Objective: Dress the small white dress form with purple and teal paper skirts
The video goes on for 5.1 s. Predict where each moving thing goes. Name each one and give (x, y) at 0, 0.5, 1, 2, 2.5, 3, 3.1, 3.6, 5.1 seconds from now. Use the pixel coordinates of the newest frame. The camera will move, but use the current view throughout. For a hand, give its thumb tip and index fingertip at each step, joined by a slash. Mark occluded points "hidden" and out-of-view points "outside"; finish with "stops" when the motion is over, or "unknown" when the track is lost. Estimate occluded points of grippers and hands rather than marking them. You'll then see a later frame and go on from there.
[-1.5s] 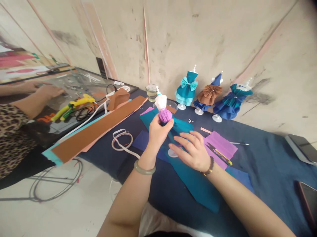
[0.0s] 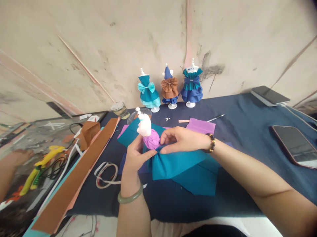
pleated teal paper sheet: (169, 163) (170, 162) (172, 161) (169, 161) (169, 161) (168, 160) (168, 159) (166, 158) (163, 159)
left hand: (157, 151)/(151, 132) (158, 151)/(151, 134) (155, 147)/(153, 133) (156, 147)/(149, 131) (155, 147)/(150, 131) (155, 146)/(149, 130) (155, 146)/(148, 130) (156, 146)/(147, 126) (156, 146)/(149, 127)
right hand: (161, 153)/(162, 147) (162, 154)/(162, 152) (162, 151)/(167, 149) (162, 148)/(163, 148) (159, 147)/(163, 146) (162, 145)/(163, 146) (163, 146)/(162, 147) (160, 145)/(162, 145) (160, 147)/(163, 146)

